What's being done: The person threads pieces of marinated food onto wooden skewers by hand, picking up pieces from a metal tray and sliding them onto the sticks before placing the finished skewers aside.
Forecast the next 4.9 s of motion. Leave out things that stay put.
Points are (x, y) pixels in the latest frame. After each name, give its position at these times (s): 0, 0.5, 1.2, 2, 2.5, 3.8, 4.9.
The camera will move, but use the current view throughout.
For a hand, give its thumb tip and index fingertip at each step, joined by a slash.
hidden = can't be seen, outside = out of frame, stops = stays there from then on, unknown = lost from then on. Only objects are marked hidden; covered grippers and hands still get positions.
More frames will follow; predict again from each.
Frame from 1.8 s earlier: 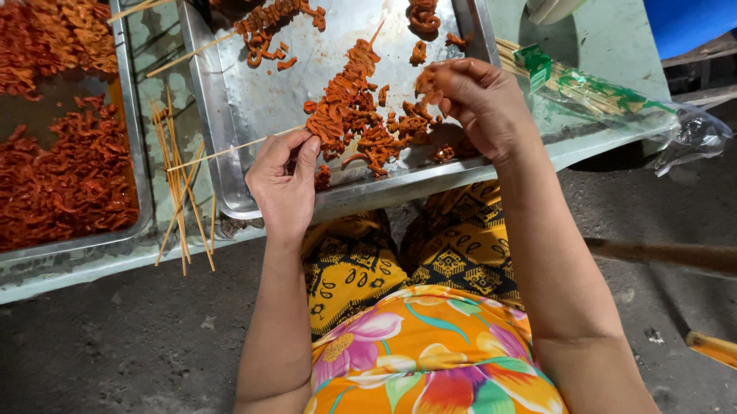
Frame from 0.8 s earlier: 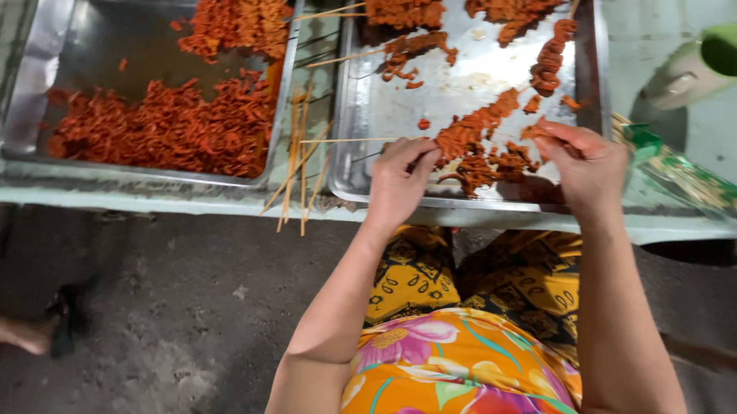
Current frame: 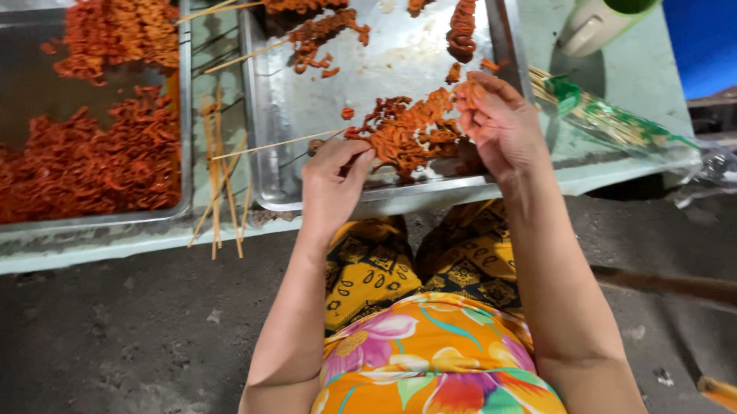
orange marinated intestine piece: (466, 94) (469, 85) (466, 90) (460, 89) (458, 88) (455, 89) (446, 91)
right hand: (478, 91)/(475, 77) (484, 87)/(481, 77) (477, 88)/(478, 79) (477, 90)/(471, 79) (470, 92)/(474, 82) (469, 94)/(469, 81) (468, 90)/(455, 115)

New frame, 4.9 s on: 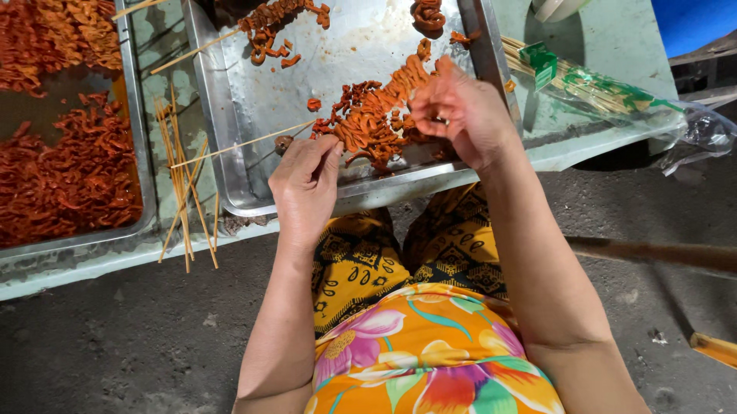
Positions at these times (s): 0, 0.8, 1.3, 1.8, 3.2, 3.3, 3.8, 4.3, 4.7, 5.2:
wooden skewer of orange marinated intestines: (378, 109) (383, 113) (382, 114) (378, 115) (353, 89) stops
orange marinated intestine piece: (415, 71) (429, 74) (430, 75) (417, 86) hidden hidden hidden hidden hidden hidden
left hand: (339, 144)/(333, 138) (341, 147)/(336, 140) (340, 148)/(336, 141) (338, 146)/(333, 142) (319, 137)/(314, 130) stops
right hand: (440, 67)/(429, 96) (449, 71)/(444, 55) (449, 70)/(445, 58) (438, 81)/(431, 72) (463, 50)/(460, 42) (463, 62)/(459, 56) (450, 68)/(447, 59) (437, 91)/(435, 83) (443, 83)/(446, 69) (450, 142)/(447, 124)

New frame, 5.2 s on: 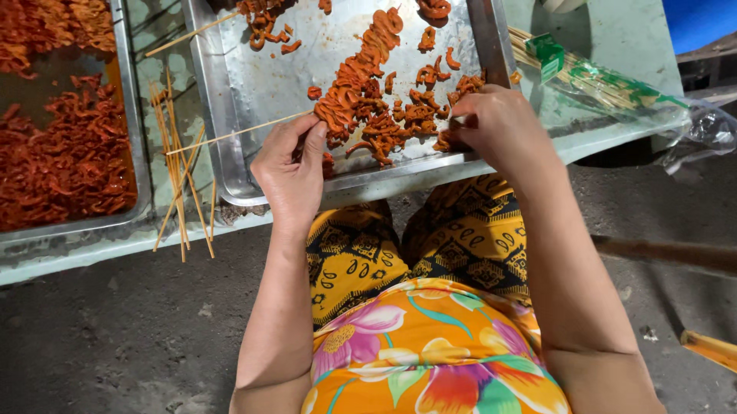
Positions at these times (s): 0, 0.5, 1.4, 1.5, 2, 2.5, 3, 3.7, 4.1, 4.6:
wooden skewer of orange marinated intestines: (357, 76) (305, 58) (325, 66) (325, 66) (353, 74) (397, 102) (398, 108) (394, 105) (395, 105) (374, 81)
orange marinated intestine piece: hidden hidden (395, 116) (405, 115) (432, 96) (452, 71) (444, 71) (441, 71) (437, 78) hidden
left hand: (321, 124)/(312, 118) (291, 121)/(288, 114) (304, 120)/(299, 116) (304, 121)/(298, 115) (319, 126)/(314, 121) (348, 138)/(342, 133) (351, 141)/(344, 134) (347, 137)/(340, 131) (347, 140)/(343, 133) (332, 129)/(326, 126)
right hand: (455, 131)/(452, 112) (426, 108)/(426, 93) (405, 116)/(401, 113) (413, 109)/(408, 101) (436, 87)/(435, 76) (460, 65)/(455, 60) (464, 63)/(453, 53) (458, 67)/(451, 57) (447, 73)/(442, 67) (449, 74)/(451, 69)

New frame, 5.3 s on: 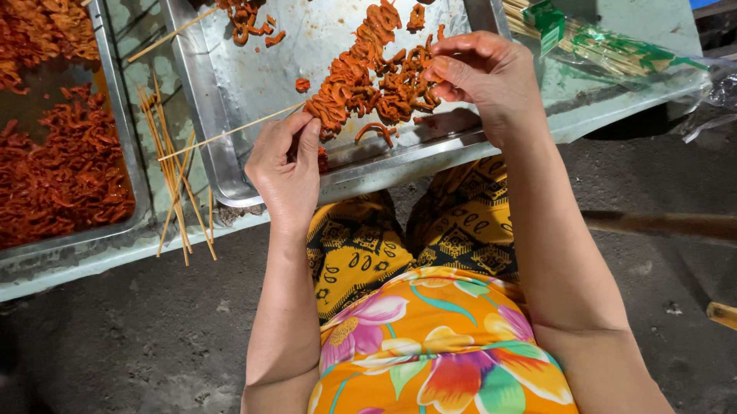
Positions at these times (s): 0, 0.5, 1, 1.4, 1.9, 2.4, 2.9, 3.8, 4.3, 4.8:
wooden skewer of orange marinated intestines: (351, 69) (351, 70) (351, 72) (349, 69) (344, 69) (344, 69) (347, 67) (345, 64) (358, 75) (388, 89)
orange marinated intestine piece: hidden hidden hidden hidden (407, 94) (418, 90) (424, 73) (426, 81) (430, 75) (448, 51)
left hand: (316, 121)/(309, 117) (315, 121)/(308, 117) (315, 122)/(306, 120) (313, 122)/(304, 119) (309, 121)/(301, 116) (310, 122)/(302, 118) (311, 122)/(303, 118) (312, 119)/(304, 115) (321, 127)/(318, 125) (337, 131)/(332, 126)
right hand: (441, 61)/(440, 51) (451, 65)/(439, 51) (403, 84)/(406, 75) (423, 76)/(429, 59) (415, 88)/(416, 80) (422, 79)/(422, 65) (432, 65)/(431, 52) (432, 67)/(428, 58) (429, 67)/(431, 50) (452, 42)/(453, 28)

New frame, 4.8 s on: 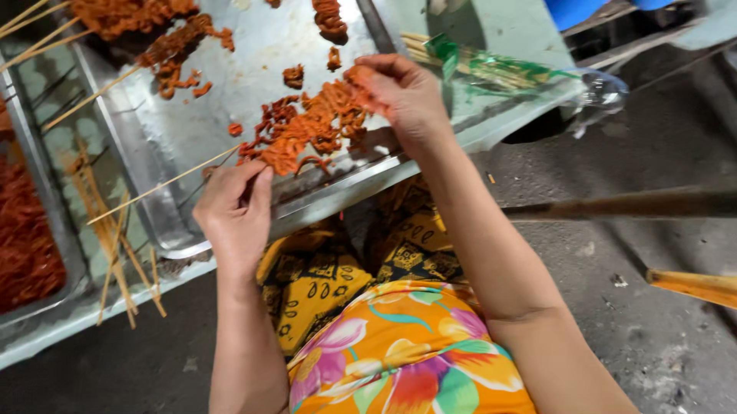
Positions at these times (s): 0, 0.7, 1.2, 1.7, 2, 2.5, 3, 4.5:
wooden skewer of orange marinated intestines: (311, 123) (314, 123) (311, 124) (310, 125) (309, 129) (301, 120) (309, 123) (298, 115)
orange marinated intestine piece: (362, 83) (359, 84) (350, 81) (347, 87) (345, 91) (333, 84) (344, 88) hidden
right hand: (363, 74)/(362, 62) (362, 74)/(358, 67) (356, 77)/(358, 74) (359, 83)/(359, 75) (355, 85)/(355, 80) (355, 90)/(344, 83) (361, 100)/(351, 101) (318, 133)/(347, 93)

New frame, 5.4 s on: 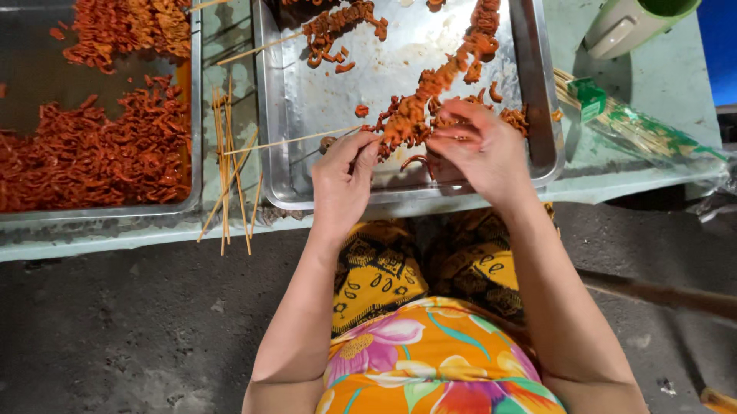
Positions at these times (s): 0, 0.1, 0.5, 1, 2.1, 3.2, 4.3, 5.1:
wooden skewer of orange marinated intestines: (424, 92) (422, 84) (375, 37) outside (336, 18) (338, 24) (350, 17) (350, 17)
wooden skewer of dark brownish intestines: (339, 21) (339, 21) (339, 21) (339, 21) (339, 21) hidden (368, 81) (357, 82)
heap of loose marinated intestine scraps: (443, 124) (443, 124) (443, 124) (443, 124) (443, 124) (453, 129) (460, 138) (477, 141)
left hand: (374, 147)/(374, 138) (369, 143)/(372, 135) (316, 94)/(316, 84) outside (285, 52)/(278, 40) (269, 39)/(267, 27) (333, 90)/(342, 72) unknown
right hand: (435, 144)/(446, 114) (449, 141)/(452, 123) (446, 156)/(447, 140) (445, 159)/(444, 144) (432, 146)/(427, 125) (396, 140)/(382, 125) (450, 173)/(448, 140) (454, 182)/(463, 157)

